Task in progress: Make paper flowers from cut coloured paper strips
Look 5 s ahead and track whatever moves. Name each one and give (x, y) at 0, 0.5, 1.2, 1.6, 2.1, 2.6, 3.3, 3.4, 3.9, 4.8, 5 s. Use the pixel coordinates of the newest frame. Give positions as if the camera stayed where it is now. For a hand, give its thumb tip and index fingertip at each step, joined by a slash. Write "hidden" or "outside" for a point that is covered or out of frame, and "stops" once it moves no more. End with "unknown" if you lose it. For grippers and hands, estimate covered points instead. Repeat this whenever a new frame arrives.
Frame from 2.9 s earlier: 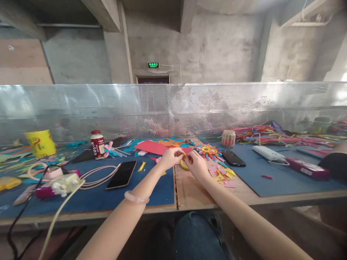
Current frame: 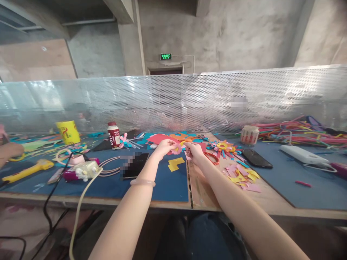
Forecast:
small pink paper flower: (176, 149) (176, 149) (169, 156) stops
yellow paper square: (173, 167) (173, 167) (173, 167) (174, 167) (176, 148) (180, 144) (178, 143) (178, 143) (179, 142) (182, 141) (182, 140)
left hand: (178, 147)/(176, 144) (177, 147)/(176, 144) (171, 154)/(169, 149) (170, 149)/(171, 148) (173, 137)/(176, 144) (179, 143)/(178, 143) (177, 139)/(178, 141) (177, 139)/(179, 141) (181, 141)/(180, 140) (183, 143)/(184, 139) (182, 142)/(183, 139)
right hand: (184, 144)/(189, 146) (185, 143)/(188, 146) (178, 158)/(180, 157) (175, 170)/(174, 164) (178, 150)/(178, 145) (182, 143)/(181, 138) (182, 144)/(178, 144) (182, 144)/(178, 143) (182, 141)/(180, 141) stops

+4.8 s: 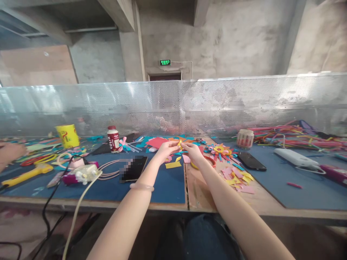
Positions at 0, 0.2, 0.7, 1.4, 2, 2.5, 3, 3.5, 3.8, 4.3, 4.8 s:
left hand: (181, 147)/(182, 143) (180, 145)/(181, 143) (181, 145)/(181, 144) (182, 145)/(180, 145) (181, 145)/(180, 144) (181, 145)/(180, 145) (177, 166)/(173, 163) (178, 166)/(174, 163) (179, 163)/(174, 161) (176, 146)/(178, 147) (181, 145)/(181, 145)
right hand: (181, 143)/(179, 145) (181, 143)/(179, 145) (181, 142)/(180, 144) (182, 142)/(182, 144) (182, 142)/(181, 144) (182, 142)/(182, 143) (189, 152)/(191, 149) (189, 154)/(192, 153) (187, 154)/(190, 155) (182, 145)/(182, 146) (182, 146)/(182, 147)

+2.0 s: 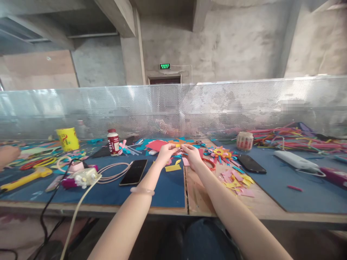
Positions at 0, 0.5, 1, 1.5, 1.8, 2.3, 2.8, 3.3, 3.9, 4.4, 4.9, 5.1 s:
yellow paper square: (178, 146) (178, 147) hidden hidden hidden (183, 146) (181, 146) (180, 147) (170, 143) (171, 144) (179, 147) (181, 147)
left hand: (181, 148)/(180, 147) (181, 148)/(180, 147) (177, 169)/(173, 166) (178, 169)/(173, 166) (179, 166)/(174, 164) (176, 149)/(178, 150) (181, 148)/(181, 148) (178, 146)/(179, 147) (170, 142)/(169, 143) (171, 143)/(169, 144) (178, 146)/(178, 148) (180, 148)/(180, 148)
right hand: (182, 145)/(181, 147) (182, 145)/(182, 146) (189, 155)/(191, 152) (189, 157)/(191, 156) (187, 157)/(190, 158) (182, 147)/(182, 149) (182, 149)/(182, 150) (180, 148)/(179, 150) (174, 166)/(173, 169) (199, 145)/(195, 149) (190, 144)/(188, 149) (180, 148)/(179, 151)

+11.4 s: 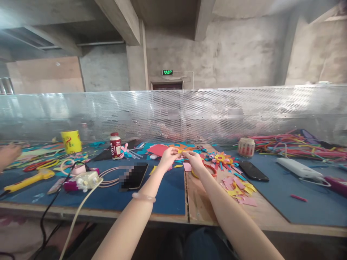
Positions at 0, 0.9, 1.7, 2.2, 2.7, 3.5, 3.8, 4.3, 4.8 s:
scissors with yellow and red handles: (203, 170) (203, 170) (203, 170) (200, 169) (207, 165) (224, 165) (252, 172) (243, 197) (241, 197)
yellow paper square: (180, 152) (179, 150) (181, 148) (176, 148) (178, 147) (218, 153) (214, 155) (228, 155) (229, 155)
left hand: (182, 153)/(179, 151) (182, 152)/(182, 151) (177, 145)/(182, 149) (178, 150)/(178, 150) (180, 150)/(179, 150) (222, 156)/(224, 158) (219, 159)/(219, 160) (231, 160)/(227, 158) (231, 161)/(228, 160)
right hand: (183, 152)/(182, 155) (182, 154)/(180, 156) (184, 153)/(182, 154) (194, 169)/(197, 166) (201, 164)/(205, 163) (223, 173)/(219, 170) (240, 181)/(237, 185) (225, 211)/(225, 209) (229, 214)/(225, 212)

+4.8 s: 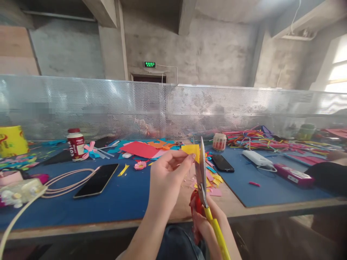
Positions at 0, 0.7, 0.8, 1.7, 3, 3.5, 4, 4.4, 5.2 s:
scissors with yellow and red handles: (202, 194) (202, 195) (202, 195) (201, 196) (205, 193) (208, 199) (201, 203) stops
yellow paper square: (191, 152) (191, 153) (191, 153) (192, 153) (184, 150) (191, 149) (194, 155) (194, 158) (194, 159)
left hand: (193, 158)/(190, 157) (192, 160)/(190, 158) (192, 160)/(190, 158) (191, 160)/(189, 159) (186, 151)/(185, 154) (187, 152)/(187, 154) (190, 158)/(193, 152) (192, 162)/(195, 154) (191, 163)/(194, 157)
right hand: (191, 212)/(189, 210) (191, 213)/(190, 212) (191, 213)/(190, 212) (191, 210)/(194, 221) (194, 198)/(192, 213) (193, 213)/(189, 208) (189, 213)/(189, 221) (188, 211)/(189, 224) (187, 212)/(186, 222)

